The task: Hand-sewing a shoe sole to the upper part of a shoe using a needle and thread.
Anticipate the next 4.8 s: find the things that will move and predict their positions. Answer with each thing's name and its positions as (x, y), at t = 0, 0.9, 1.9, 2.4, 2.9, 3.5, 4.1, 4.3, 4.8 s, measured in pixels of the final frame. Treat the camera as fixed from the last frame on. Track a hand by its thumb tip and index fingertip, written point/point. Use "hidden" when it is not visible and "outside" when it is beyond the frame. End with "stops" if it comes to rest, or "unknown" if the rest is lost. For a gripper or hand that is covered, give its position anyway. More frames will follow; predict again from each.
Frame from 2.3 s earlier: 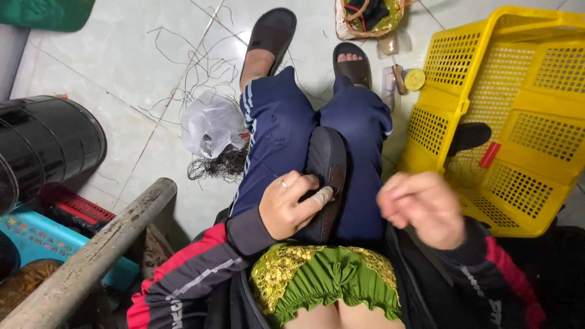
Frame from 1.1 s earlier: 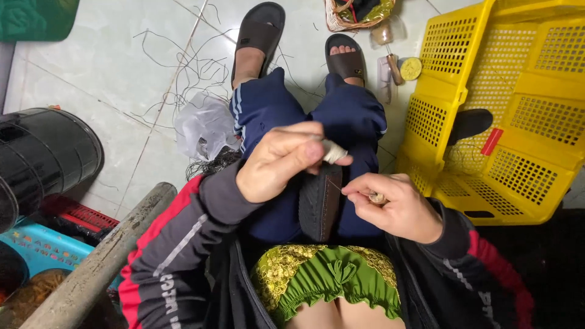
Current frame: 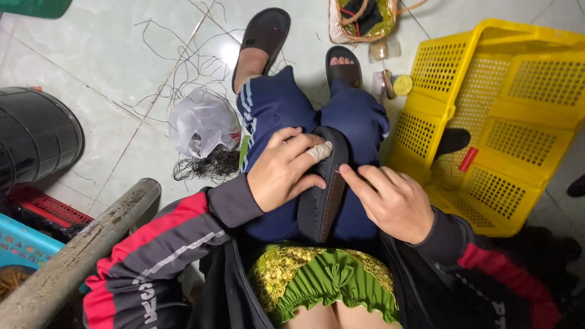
dark brown slide sandal: (324, 185) (322, 174) (314, 174) (336, 165) (315, 181) (329, 182) (330, 182) (337, 169) (337, 169)
wooden-handled sewing awl: (352, 173) (345, 163) (359, 154) (391, 167) (375, 163) (377, 158) (375, 159) (372, 180) (367, 184)
left hand: (331, 187)/(326, 147) (323, 175)/(321, 156) (328, 175)/(326, 161) (348, 173)/(347, 159) (322, 177)/(318, 159) (332, 174)/(329, 166) (334, 174)/(331, 164) (314, 166)/(311, 157) (332, 168)/(317, 171)
right hand: (364, 181)/(341, 168) (349, 170)/(345, 156) (367, 158)/(361, 153) (380, 154)/(379, 146) (356, 150)/(353, 148) (357, 142)/(347, 126) (358, 146)/(353, 145) (353, 170)/(353, 171) (346, 181)/(347, 179)

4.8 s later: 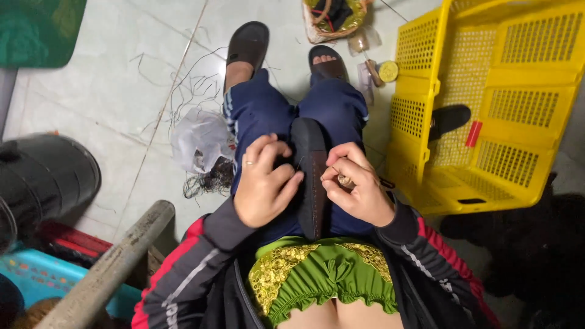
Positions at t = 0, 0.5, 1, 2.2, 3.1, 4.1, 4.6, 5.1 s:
wooden-handled sewing awl: (344, 181) (299, 172) hidden hidden hidden hidden hidden hidden
red thread snips: hidden (412, 171) (374, 175) (335, 141) (318, 150) (376, 168) (355, 170) hidden
dark sewing thread: (311, 164) (281, 170) (314, 159) (316, 143) (290, 153) (201, 111) hidden hidden
left hand: (303, 172)/(291, 177) (278, 182)/(265, 165) (258, 160)/(243, 125) (324, 144)/(316, 141) (293, 151)/(286, 146) (232, 129)/(215, 104) (255, 138)/(231, 113) (255, 150)/(239, 127)
right hand: (324, 182)/(324, 179) (301, 174)/(312, 174) (388, 175)/(392, 175) (327, 144)/(330, 131) (320, 151)/(320, 136) (381, 170)/(378, 164) (367, 176)/(364, 171) (282, 133)/(291, 100)

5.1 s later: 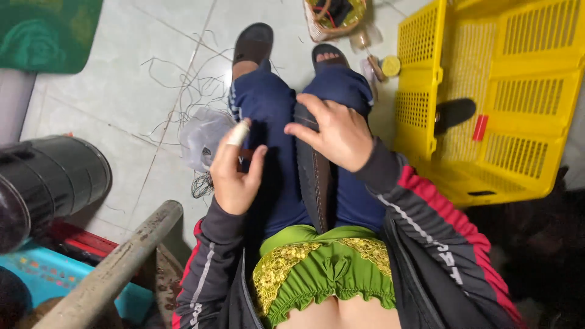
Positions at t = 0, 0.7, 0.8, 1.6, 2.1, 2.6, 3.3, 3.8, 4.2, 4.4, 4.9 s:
dark brown slide sandal: (314, 169) (302, 129) (304, 134) (317, 136) (318, 139) (320, 138) (307, 156) stops
wooden-handled sewing awl: hidden hidden hidden hidden (359, 209) (352, 205) (362, 226) (345, 217) (334, 212) (334, 214) hidden
left hand: (264, 146)/(247, 122) (319, 192)/(309, 143) (337, 201)/(295, 137) (333, 222)/(308, 167) (334, 221)/(313, 174) (337, 220)/(317, 172) (231, 258)/(307, 204) (307, 258)/(311, 251) (303, 210)/(297, 201) (315, 221)/(310, 201) (289, 224)/(289, 216)
right hand: (290, 128)/(299, 96) (349, 206)/(335, 194) (352, 192)/(354, 185) (342, 193)/(339, 170) (351, 214)/(332, 203) (349, 210)/(336, 198) (317, 245)/(305, 203) (329, 221)/(324, 217) (337, 214)/(333, 204) (339, 219)/(331, 207) unknown

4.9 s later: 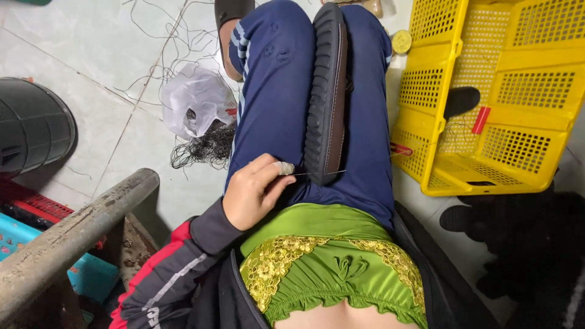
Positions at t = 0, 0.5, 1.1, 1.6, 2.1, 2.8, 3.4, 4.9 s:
dark brown slide sandal: (327, 94) (327, 94) (326, 91) (324, 107) (310, 115) (312, 121) (315, 112) (325, 109)
wooden-handled sewing awl: hidden hidden (367, 175) hidden hidden (340, 184) (362, 185) (390, 211)
left hand: (290, 179)/(290, 169) (48, 137)/(21, 120) (325, 186)/(319, 134) (327, 199)/(325, 148) (326, 196)/(313, 140) (319, 201)/(300, 189) (322, 194)/(317, 177) (342, 211)/(346, 194)

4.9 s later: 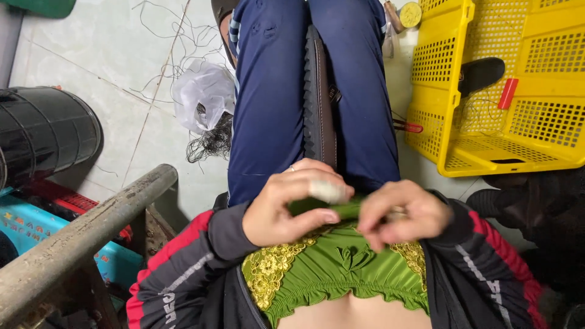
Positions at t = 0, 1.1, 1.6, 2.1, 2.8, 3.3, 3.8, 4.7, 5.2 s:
dark brown slide sandal: (319, 105) (319, 105) (319, 105) (320, 114) (337, 111) (328, 110) (325, 113) (320, 122) (320, 115)
wooden-handled sewing awl: (397, 213) (377, 199) (391, 209) (366, 183) (357, 187) (417, 167) hidden hidden (368, 178)
dark sewing thread: hidden hidden (331, 194) hidden hidden (271, 179) (266, 174) (331, 187) hidden
left hand: (341, 216)/(345, 198) (309, 193)/(314, 203) (290, 102)/(318, 113) (324, 195)/(312, 129) (328, 209)/(317, 203) (333, 191)/(337, 159) (320, 202)/(328, 196) (306, 96)/(326, 124) (320, 177)/(312, 123)
right hand: (384, 240)/(363, 233) (367, 207)/(356, 173) (369, 205)/(352, 203) (367, 191)/(340, 175) (353, 194)/(351, 175) (401, 181)/(367, 171) (386, 187)/(379, 183) (356, 203)/(343, 200) (367, 182)/(341, 169)

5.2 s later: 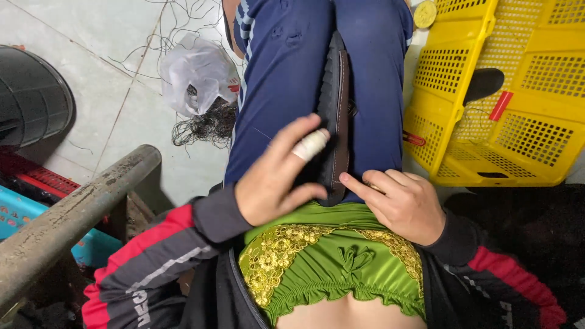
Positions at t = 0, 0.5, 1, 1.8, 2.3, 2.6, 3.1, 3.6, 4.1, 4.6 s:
dark brown slide sandal: (333, 119) (333, 113) (335, 114) (334, 115) (330, 119) (332, 121) (332, 121) (326, 115) (343, 106) (330, 105)
wooden-handled sewing awl: (371, 186) (344, 183) (358, 192) (380, 191) (380, 205) (380, 215) (373, 188) (365, 189) (351, 185) (408, 186)
dark sewing thread: hidden hidden hidden hidden hidden (338, 199) hidden hidden hidden (261, 176)
left hand: (325, 185)/(324, 128) (332, 200)/(332, 137) (324, 204)/(331, 199) (326, 209)/(336, 200) (320, 193)/(308, 174) (316, 177)/(339, 186) (266, 91)/(251, 85) (325, 193)/(324, 129) (324, 197)/(330, 193) (336, 194)/(350, 170)
right hand: (369, 190)/(344, 174) (349, 188)/(335, 171) (351, 196)/(349, 176) (370, 201)/(360, 187) (390, 198)/(380, 168) (364, 217)/(353, 211) (366, 194)/(343, 180) (369, 185)/(338, 170) (354, 191)/(350, 172) (409, 196)/(382, 179)

